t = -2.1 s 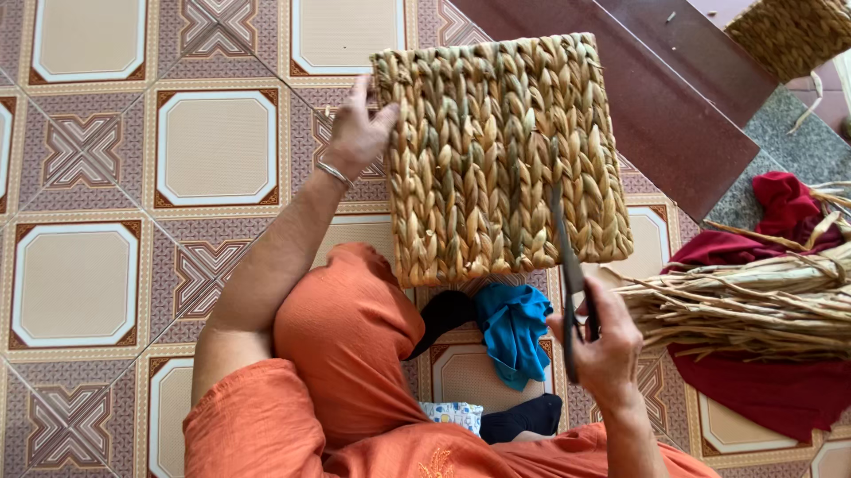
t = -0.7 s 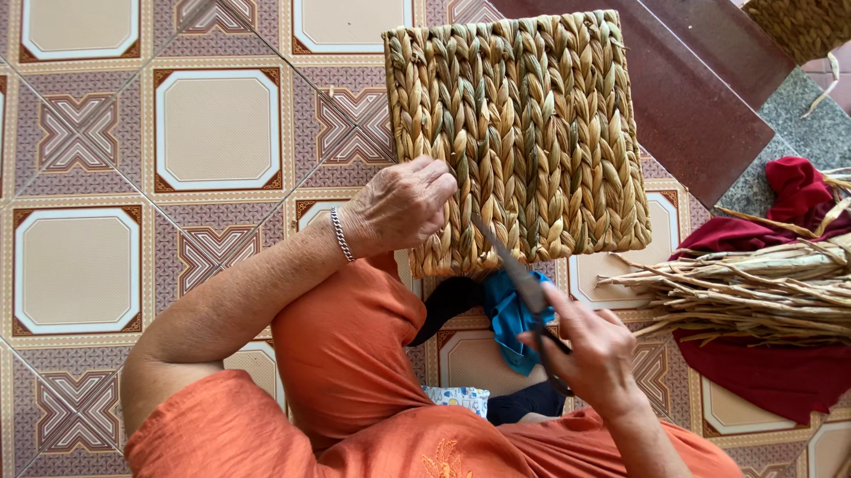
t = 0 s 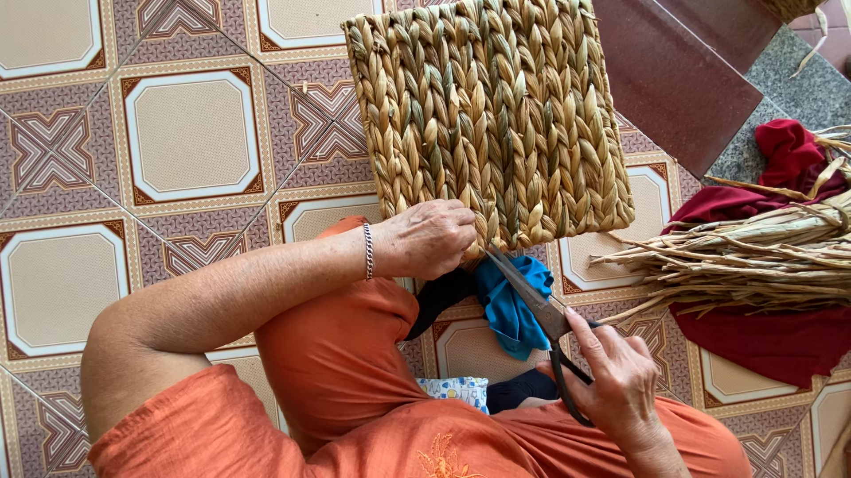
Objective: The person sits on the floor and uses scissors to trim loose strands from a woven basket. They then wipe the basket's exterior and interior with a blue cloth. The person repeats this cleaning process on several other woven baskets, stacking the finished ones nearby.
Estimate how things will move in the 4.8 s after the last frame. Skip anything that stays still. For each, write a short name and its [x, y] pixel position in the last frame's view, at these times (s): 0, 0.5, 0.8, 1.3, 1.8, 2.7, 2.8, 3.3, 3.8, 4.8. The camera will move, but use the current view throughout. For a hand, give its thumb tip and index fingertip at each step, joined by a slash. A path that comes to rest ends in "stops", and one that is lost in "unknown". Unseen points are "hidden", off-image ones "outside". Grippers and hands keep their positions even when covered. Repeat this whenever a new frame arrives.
square woven basket: [488, 122] [492, 124] [491, 124] [492, 126] [488, 119] [486, 118] [487, 118] [500, 124] [468, 126] [377, 169]
black-handled scissors: [551, 324] [516, 363] [506, 357] [493, 356] [482, 344] [472, 331] [475, 332] [530, 369] [641, 167] [554, 131]
left hand: [459, 250]/[453, 247] [460, 243]/[456, 238] [459, 245]/[453, 242] [459, 250]/[451, 248] [453, 244]/[450, 241] [451, 245]/[447, 245] [450, 246]/[446, 245] [388, 107]/[365, 63] [345, 74]/[354, 74] [416, 234]/[430, 159]
right hand: [544, 363]/[572, 312] [556, 372]/[490, 344] [550, 373]/[482, 347] [517, 364]/[467, 344] [509, 353]/[453, 331] [503, 341]/[442, 322] [506, 339]/[443, 329] [549, 396]/[498, 329] [616, 166]/[625, 153] [510, 158]/[566, 102]

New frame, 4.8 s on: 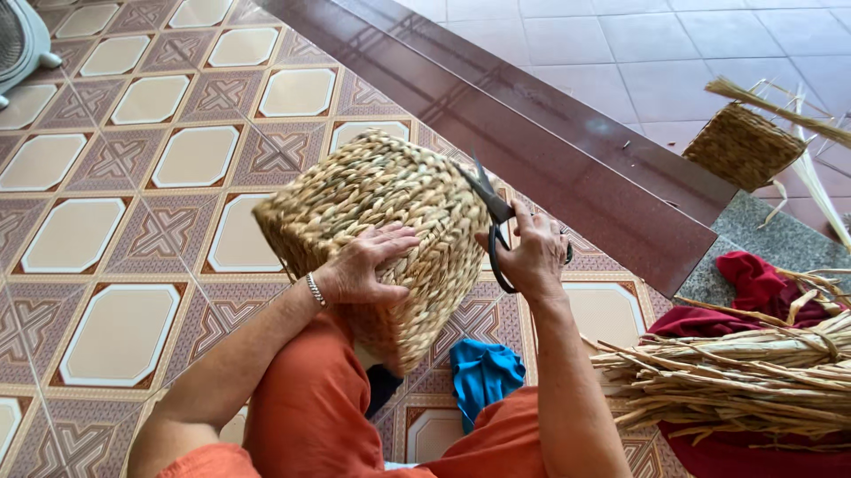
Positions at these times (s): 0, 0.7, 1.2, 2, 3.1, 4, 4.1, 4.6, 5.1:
square woven basket: [379, 239] [361, 195] [361, 194] [328, 201] [321, 208] [339, 225] [337, 226] [359, 221] [352, 226]
black-handled scissors: [499, 215] [487, 249] [479, 246] [474, 261] [506, 294] stops
blue cloth: [484, 377] [484, 377] [484, 377] [484, 377] [525, 352] [289, 269] [305, 272] [465, 305] [413, 184]
left hand: [405, 286]/[416, 235] [311, 204]/[305, 172] [302, 206]/[291, 171] [213, 216]/[228, 201] [194, 230]/[207, 230] [301, 315]/[259, 277] [300, 313]/[261, 280] [319, 321]/[296, 286] [302, 282]/[266, 253]
right hand: [477, 238]/[516, 203] [484, 282]/[511, 243] [474, 273]/[505, 244] [470, 267]/[472, 265] [494, 347]/[518, 307] [295, 317]/[256, 283] [322, 310]/[279, 287] [480, 286]/[483, 272] [454, 164]/[459, 149]

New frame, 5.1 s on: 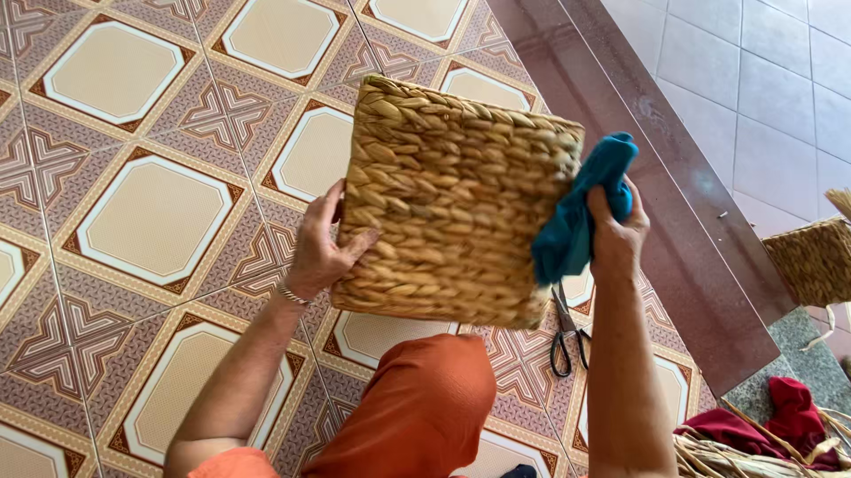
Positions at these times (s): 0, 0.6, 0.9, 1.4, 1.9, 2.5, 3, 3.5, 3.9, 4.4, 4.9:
square woven basket: [459, 202] [446, 184] [433, 188] [433, 199] [439, 179] [437, 179] [391, 182] [354, 170] [351, 174] [312, 186] [301, 177]
black-handled scissors: [565, 327] [565, 327] [565, 327] [565, 327] [565, 327] [565, 327] [565, 327] [565, 327] [565, 327] [565, 327] [547, 324]
blue cloth: [582, 210] [415, 198] [529, 191] [389, 178] [451, 237] [558, 243] [430, 272] [482, 247] [457, 239] [451, 299] [451, 299]
left hand: [374, 233]/[342, 182] [348, 212]/[350, 192] [383, 247]/[338, 206] [372, 266]/[339, 226] [374, 237]/[340, 203] [384, 240]/[340, 203] [285, 244]/[246, 192] [292, 237]/[250, 175] [240, 260]/[210, 197] [231, 272]/[198, 237] [225, 260]/[158, 231]
right hand: [594, 188]/[603, 173] [411, 230]/[393, 190] [544, 178]/[548, 149] [391, 171]/[370, 151] [455, 227]/[460, 199] [563, 226]/[565, 218] [420, 274]/[422, 235] [475, 226]/[478, 204] [451, 234]/[460, 209] [470, 289]/[476, 271] [536, 344]/[544, 332]

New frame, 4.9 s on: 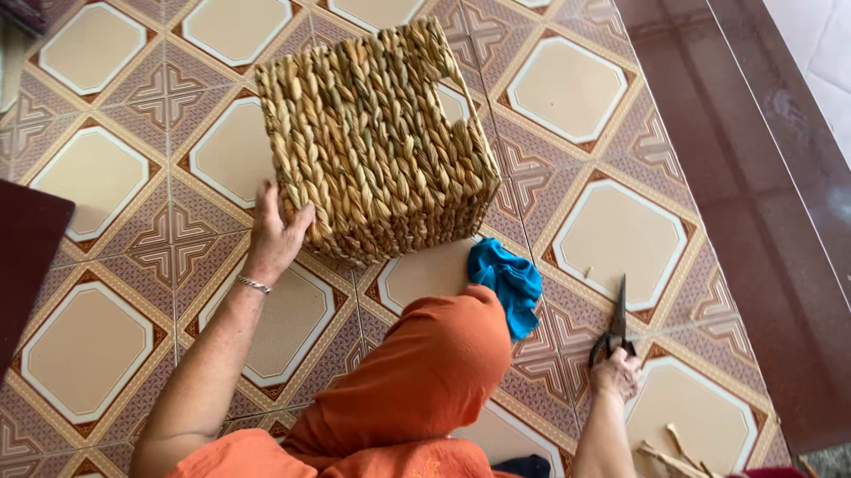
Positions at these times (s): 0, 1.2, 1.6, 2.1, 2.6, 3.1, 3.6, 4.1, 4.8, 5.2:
square woven basket: [378, 141] [391, 164] [391, 165] [392, 165] [396, 159] [397, 154] [399, 142] [398, 140] [369, 136] [341, 153]
black-handled scissors: [617, 332] [429, 152] [421, 148] [428, 156] [485, 161] [493, 164] [519, 176] [591, 263] [599, 325] [581, 321]
blue cloth: [507, 283] [507, 283] [507, 283] [507, 283] [507, 283] [507, 283] [507, 283] [507, 283] [507, 283] [483, 296]
left hand: [312, 204]/[271, 174] [374, 118]/[389, 109] [378, 124]/[388, 116] [360, 113]/[365, 114] [404, 146]/[395, 147] [417, 150]/[411, 152] [409, 146]/[413, 151] [430, 195]/[425, 155] [345, 181]/[374, 101] [322, 185]/[343, 88]
right hand: [605, 354]/[618, 345] [461, 195]/[465, 146] [452, 191]/[453, 143] [453, 192]/[463, 156] [493, 195]/[514, 168] [499, 199]/[518, 169] [526, 202]/[532, 190] [584, 279]/[608, 273] [569, 340]/[592, 326] [484, 325]/[476, 300]

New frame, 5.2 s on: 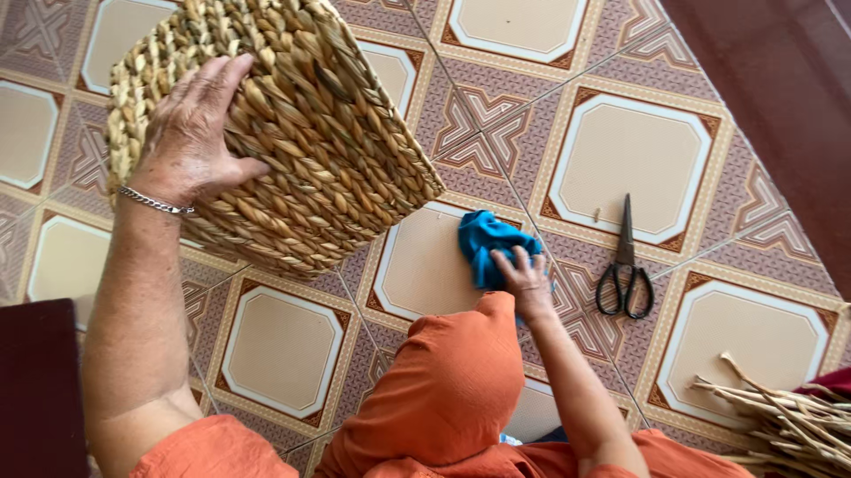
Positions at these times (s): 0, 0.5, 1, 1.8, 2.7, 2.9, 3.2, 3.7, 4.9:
square woven basket: [266, 135] [274, 119] [287, 115] [388, 93] [390, 128] [384, 123] [374, 121] [399, 132] [398, 108]
blue cloth: [495, 247] [411, 95] [439, 185] [321, 205] [397, 155] [363, 205] [418, 214] [399, 214] [444, 80]
left hand: [266, 175]/[242, 56] [303, 192]/[284, 90] [217, 177]/[148, 139] [235, 93]/[240, 43] [366, 122]/[347, 58] [352, 134]/[336, 70] [361, 147]/[338, 77] [359, 159]/[343, 90] [375, 166]/[366, 97]
right hand: [507, 274]/[492, 250] [411, 132]/[433, 75] [470, 178]/[452, 163] [374, 246]/[358, 196] [400, 160]/[407, 124] [343, 191]/[340, 159] [444, 201]/[420, 175] [411, 211]/[395, 200] [461, 39]/[466, 23]

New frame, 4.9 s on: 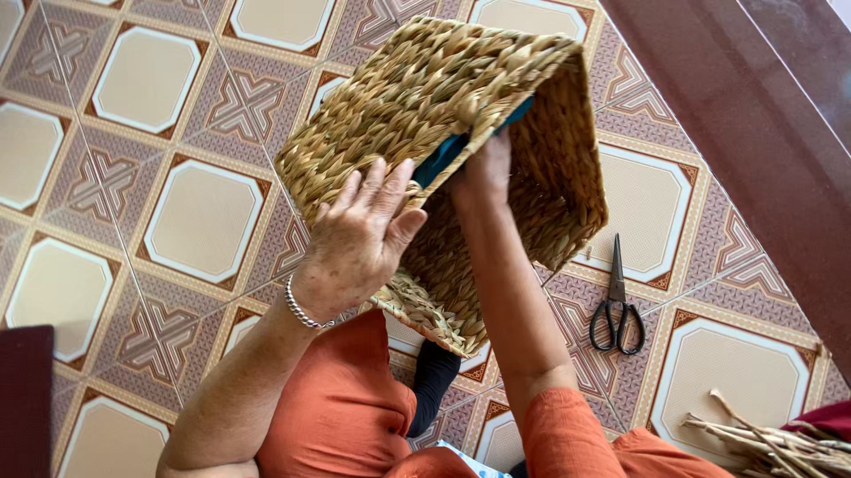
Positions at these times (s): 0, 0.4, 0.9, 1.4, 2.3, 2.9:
square woven basket: [445, 170] [431, 194] [428, 196] [428, 192] [496, 227] [492, 225]
blue cloth: [459, 146] [408, 279] [431, 264] [547, 159] [638, 321] [613, 312]
left hand: [423, 220]/[407, 164] [423, 225]/[402, 171] [425, 226]/[402, 172] [430, 214]/[406, 159] [484, 308]/[495, 292] [377, 216]/[385, 195]
right hand: [469, 113]/[469, 100] [402, 262]/[395, 242] [391, 222]/[378, 190] [510, 177]/[511, 164] [623, 310]/[644, 292] [580, 306]/[602, 295]

